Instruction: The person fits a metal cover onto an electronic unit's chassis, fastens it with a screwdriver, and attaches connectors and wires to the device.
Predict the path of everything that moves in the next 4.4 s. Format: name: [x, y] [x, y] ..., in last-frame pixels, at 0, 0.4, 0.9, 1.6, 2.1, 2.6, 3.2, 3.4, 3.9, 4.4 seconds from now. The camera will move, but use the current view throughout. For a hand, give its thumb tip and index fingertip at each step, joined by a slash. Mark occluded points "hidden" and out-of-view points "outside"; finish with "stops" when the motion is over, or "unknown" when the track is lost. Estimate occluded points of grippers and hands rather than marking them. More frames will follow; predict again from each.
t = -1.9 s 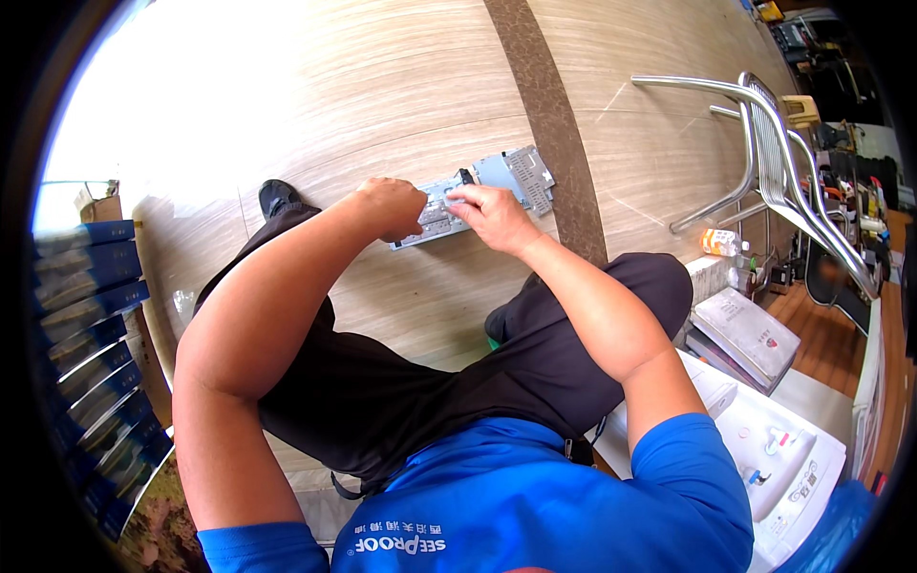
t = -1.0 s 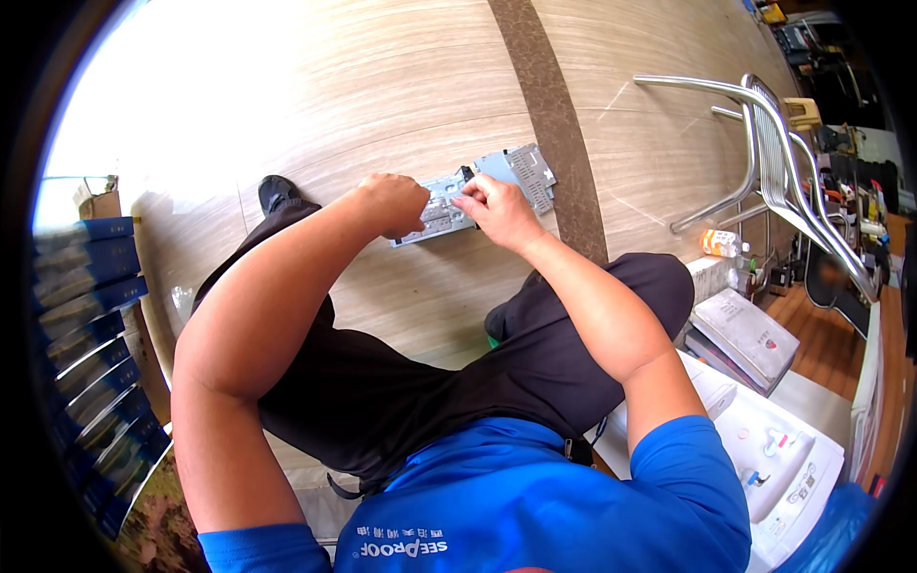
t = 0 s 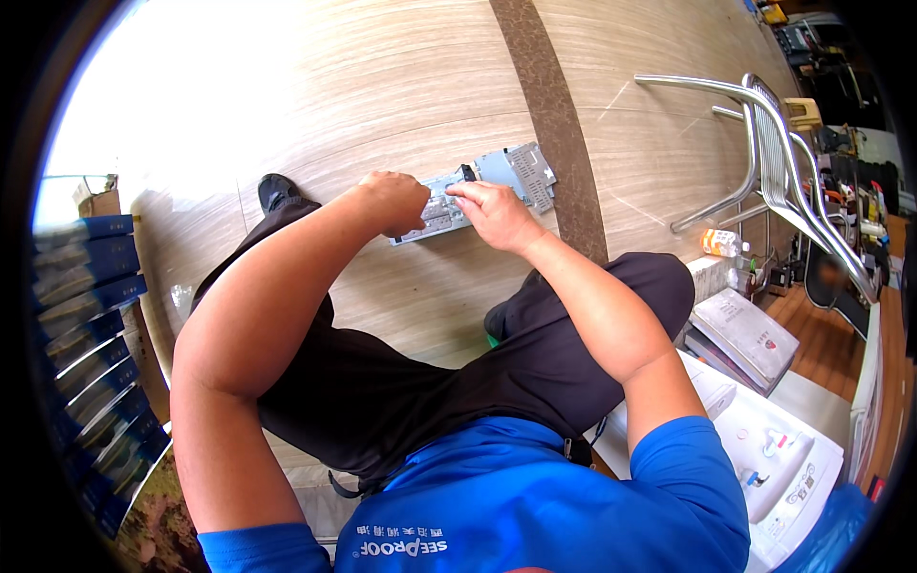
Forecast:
left hand: [419, 228]/[409, 210] [418, 229]/[410, 208] [419, 229]/[411, 209] [420, 232]/[412, 207] [419, 231]/[413, 207] [419, 230]/[412, 206] [420, 231]/[413, 207] [418, 232]/[411, 208] [420, 198]/[425, 188] [439, 201]/[433, 191]

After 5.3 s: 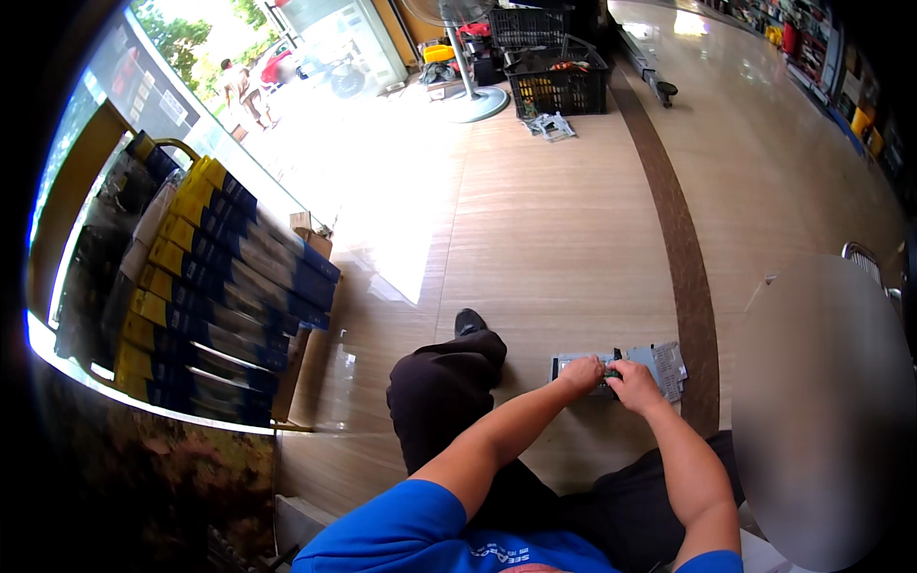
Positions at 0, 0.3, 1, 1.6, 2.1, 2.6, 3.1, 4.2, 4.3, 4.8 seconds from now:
black and red screwdriver: [612, 374] [616, 371] [625, 368] [645, 351] [647, 353] [638, 360] [638, 369] stops
left hand: [595, 375]/[594, 370] [600, 376]/[597, 374] [596, 374]/[597, 370] [648, 309]/[642, 306] [641, 323]/[639, 313] [632, 328]/[625, 321] [632, 340]/[626, 333] [627, 350]/[632, 341] stops
right hand: [609, 379]/[610, 368] [613, 377]/[614, 367] [620, 371]/[622, 364] [647, 329]/[642, 326] [650, 322]/[639, 321] [642, 328]/[634, 327] [643, 336]/[636, 340] [636, 343]/[633, 347] [637, 343]/[634, 346] [642, 338]/[638, 346]

